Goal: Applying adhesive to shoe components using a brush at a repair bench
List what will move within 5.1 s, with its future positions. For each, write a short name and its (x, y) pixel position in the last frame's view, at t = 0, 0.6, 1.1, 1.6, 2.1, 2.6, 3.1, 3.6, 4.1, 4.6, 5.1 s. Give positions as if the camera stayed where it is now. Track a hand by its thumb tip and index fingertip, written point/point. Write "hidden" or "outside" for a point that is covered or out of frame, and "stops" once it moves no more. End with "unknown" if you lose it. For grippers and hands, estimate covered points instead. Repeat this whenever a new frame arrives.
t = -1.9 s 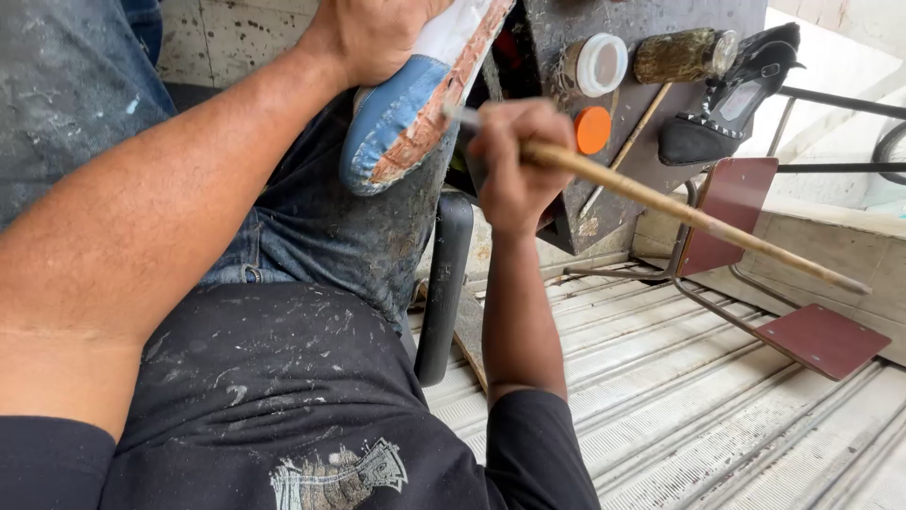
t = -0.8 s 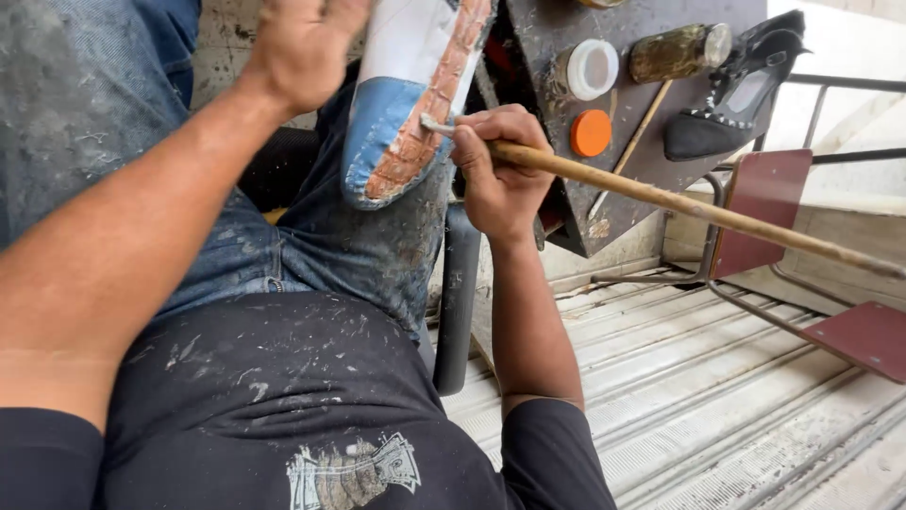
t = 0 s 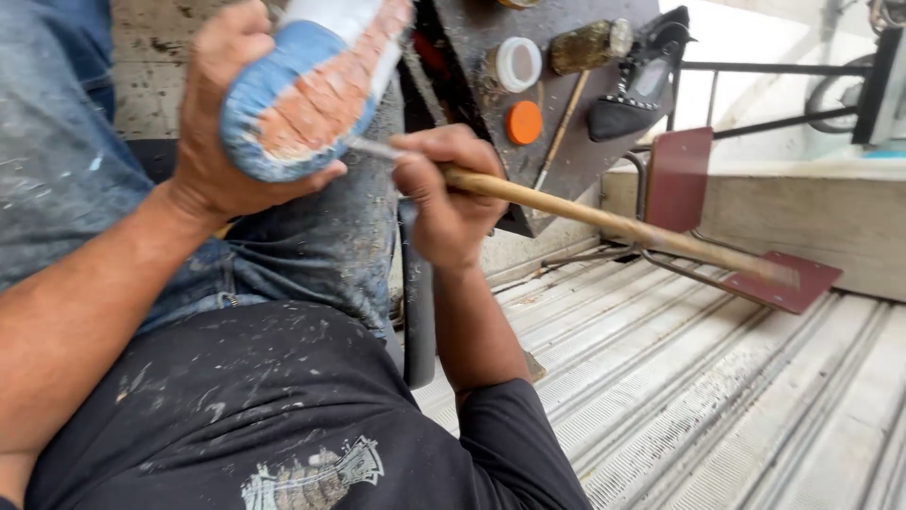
long wooden-handled glue brush: (573, 211) (670, 92) (655, 111) (519, 224) (520, 235) (541, 269) (548, 302) (497, 335) (483, 327) (554, 297) (585, 217)
blue and white sneaker upper: (323, 74) (152, 63) (167, 125) (217, 163) (210, 154) (225, 132) (220, 136) (216, 133) (217, 129) (225, 168) (272, 250)
left hand: (339, 171)/(266, 45) (104, 145)/(130, 157) (231, 180)/(130, 40) (273, 226)/(221, 101) (275, 242)/(229, 111) (269, 241)/(249, 130) (283, 216)/(201, 125) (291, 224)/(130, 74) (287, 238)/(136, 53) (278, 276)/(217, 68) (205, 317)/(303, 152)
right hand: (416, 154)/(429, 153) (541, 73)/(544, 69) (595, 64)/(587, 82) (403, 217)/(424, 197) (366, 211)/(387, 202) (356, 249)/(383, 245) (341, 239)/(368, 236) (274, 246)/(311, 244) (262, 220)/(308, 220) (278, 238)/(311, 219) (326, 215)/(350, 191)

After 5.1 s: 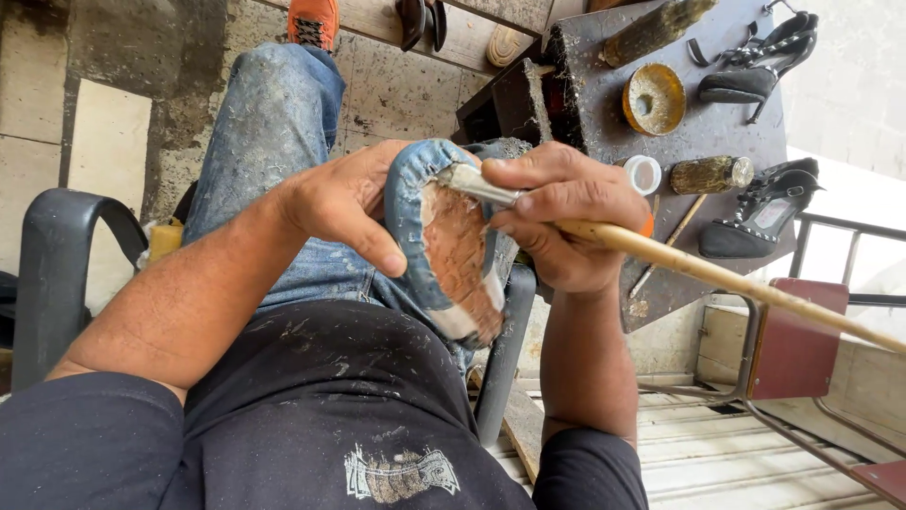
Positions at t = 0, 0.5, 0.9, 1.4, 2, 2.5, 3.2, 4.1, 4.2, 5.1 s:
long wooden-handled glue brush: (687, 264) (592, 336) (621, 330) (616, 328) (618, 321) (683, 297) (682, 287) (820, 226) (806, 241) (629, 285)
blue and white sneaker upper: (446, 244) (460, 174) (463, 155) (455, 161) (453, 165) (457, 149) (454, 137) (415, 158) (418, 158) (437, 152)
left hand: (398, 270)/(482, 189) (467, 253)/(473, 115) (474, 236)/(450, 101) (474, 232)/(447, 108) (467, 240)/(461, 112) (464, 239)/(466, 117) (426, 206)/(463, 149) (420, 221)/(410, 126) (423, 214)/(411, 128) (439, 206)/(450, 164)
right hand: (495, 225)/(516, 213) (491, 212)/(528, 218) (509, 192)/(534, 203) (486, 205)/(513, 211) (471, 223)/(497, 217) (525, 203)/(544, 208) (519, 197)/(539, 201) (682, 192)/(697, 193) (692, 197)/(709, 196) (492, 249)/(515, 250)

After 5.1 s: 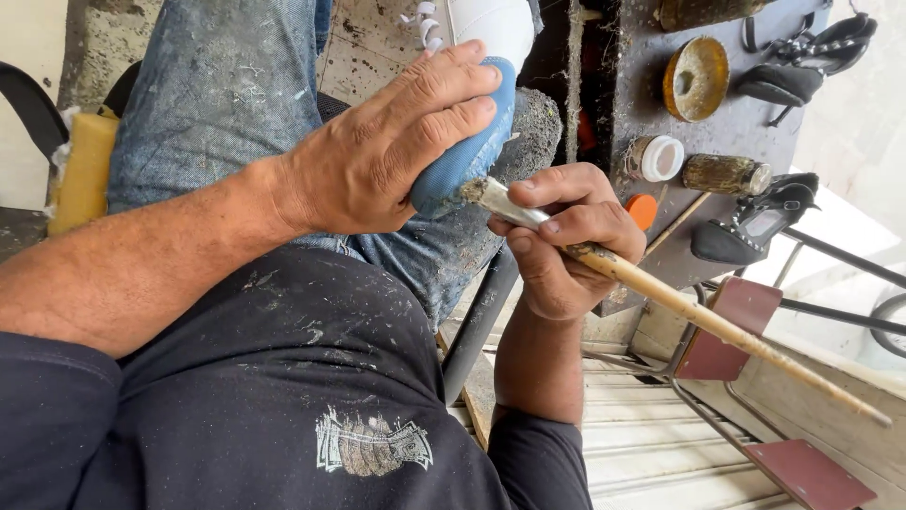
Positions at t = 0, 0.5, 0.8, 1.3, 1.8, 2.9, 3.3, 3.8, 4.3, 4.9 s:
long wooden-handled glue brush: (677, 302) (701, 279) (724, 294) (727, 262) (674, 303) (710, 237) (723, 242) (785, 263) (778, 256) (729, 254)
blue and white sneaker upper: (474, 92) (486, 95) (490, 103) (488, 110) (478, 101) (478, 98) (454, 125) (458, 153) (425, 185) (417, 203)
left hand: (461, 161)/(490, 111) (449, 168)/(488, 134) (451, 181)/(489, 146) (456, 187)/(487, 151) (457, 169)/(489, 130) (460, 170)/(486, 128) (465, 207)/(499, 85) (427, 220)/(527, 90) (458, 90)/(478, 144) (469, 112)/(454, 167)
right hand: (519, 228)/(547, 234) (553, 189)/(577, 194) (563, 198)/(580, 201) (561, 189)/(575, 194) (493, 251)/(520, 252) (545, 189)/(589, 187) (522, 226)/(564, 212) (554, 214)/(604, 211) (586, 168)/(618, 178) (555, 176)/(586, 183)

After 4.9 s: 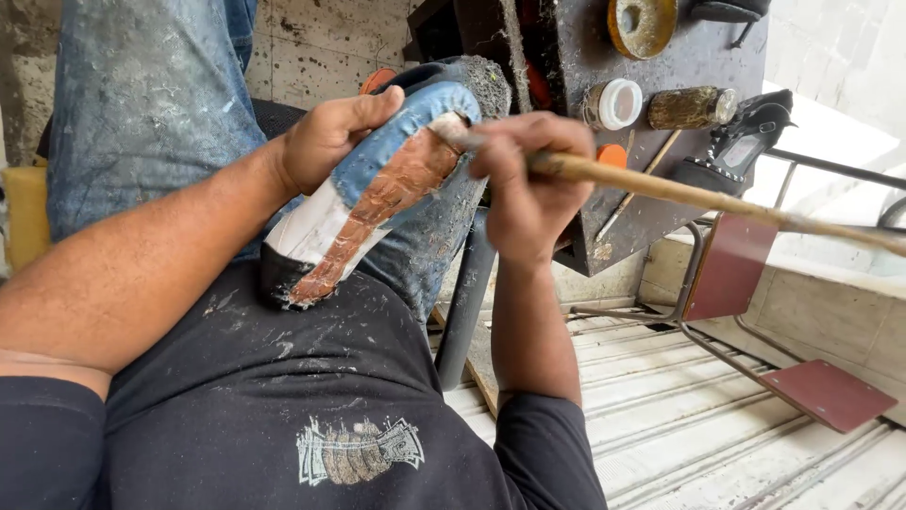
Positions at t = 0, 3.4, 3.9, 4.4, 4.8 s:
long wooden-handled glue brush: (679, 194) (503, 200) (488, 182) (532, 225) (566, 293)
blue and white sneaker upper: (371, 195) outside outside outside hidden
left hand: (399, 91)/(397, 151) outside unknown
right hand: (491, 143)/(523, 144) (441, 128)/(448, 122) (426, 122)/(437, 100) (497, 132)/(483, 111) (535, 187)/(567, 174)

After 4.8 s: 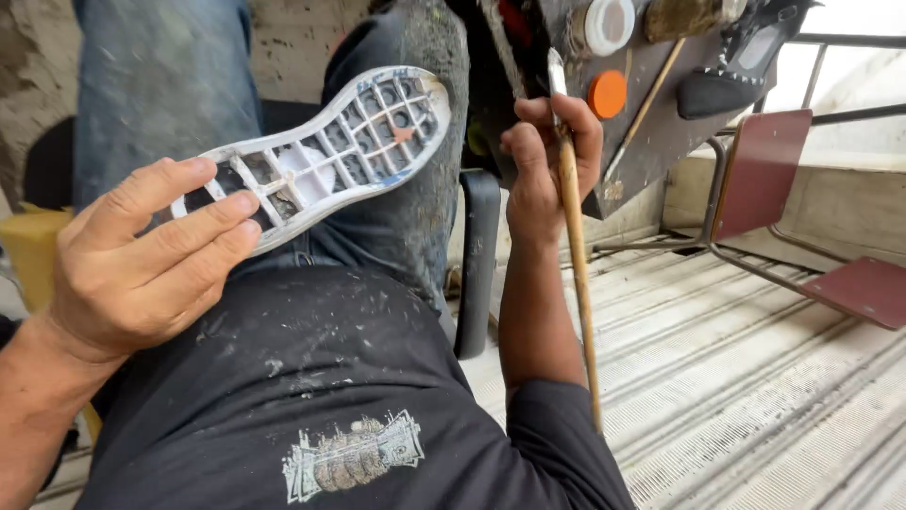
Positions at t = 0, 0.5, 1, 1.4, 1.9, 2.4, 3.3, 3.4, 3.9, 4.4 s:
long wooden-handled glue brush: (575, 238) (490, 207) (469, 209) (491, 226) (830, 174) (825, 43) (670, 158) (675, 153) (683, 102) (687, 115)
white rubber sole with grid pattern: (304, 167) (300, 177) (322, 180) (364, 213) (329, 203) (330, 159) (364, 125) stops
left hand: (220, 237)/(250, 227) (239, 215)/(180, 191) (318, 263)/(240, 144) (372, 311)/(343, 147) (281, 94)/(344, 127) (308, 236)/(291, 90) (400, 204)/(370, 28) (403, 200)/(375, 37) (405, 194)/(364, 46) (399, 184)/(368, 53)
right hand: (522, 128)/(555, 105) (455, 108)/(490, 81) (459, 106)/(482, 88) (473, 117)/(497, 100) (663, 80)/(678, 70) (633, 31)/(642, 25) (551, 118)/(573, 111) (520, 101)/(546, 94) (513, 65)/(527, 66) (495, 61)/(525, 60)

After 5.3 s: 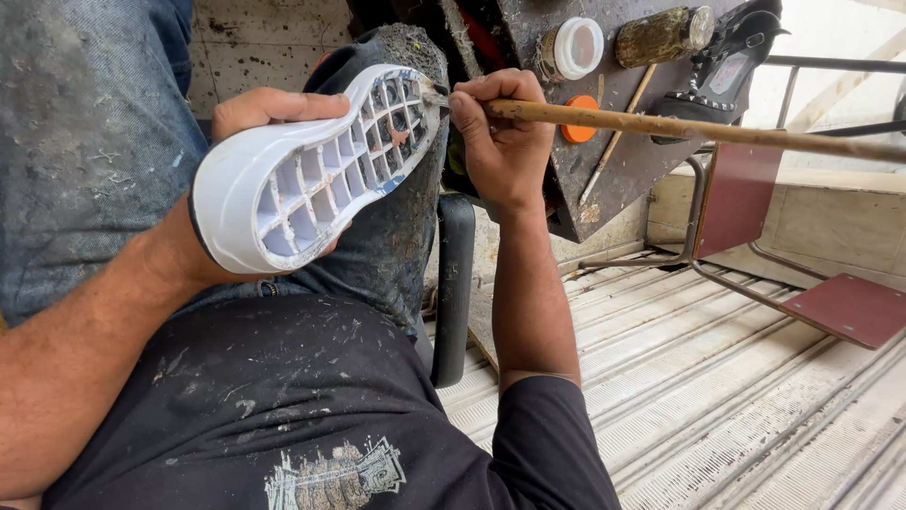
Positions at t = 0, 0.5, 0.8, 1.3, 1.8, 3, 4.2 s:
long wooden-handled glue brush: (665, 126) (654, 123) (664, 88) (661, 155) (658, 143) (784, 93) (568, 208)
white rubber sole with grid pattern: (319, 167) (331, 182) (326, 184) (333, 185) (334, 189) (315, 185) (303, 167)
left hand: (348, 104)/(365, 146) (353, 235)/(316, 128) (343, 234)/(298, 141) (356, 234)/(302, 145) (349, 245)/(298, 160) (338, 248)/(287, 133) (318, 234)/(259, 121)
right hand: (457, 98)/(478, 97) (468, 126)/(492, 129) (470, 77)/(497, 84) (457, 134)/(476, 135) (472, 111)/(496, 117) (638, 47)/(655, 52) (456, 122)/(471, 132)

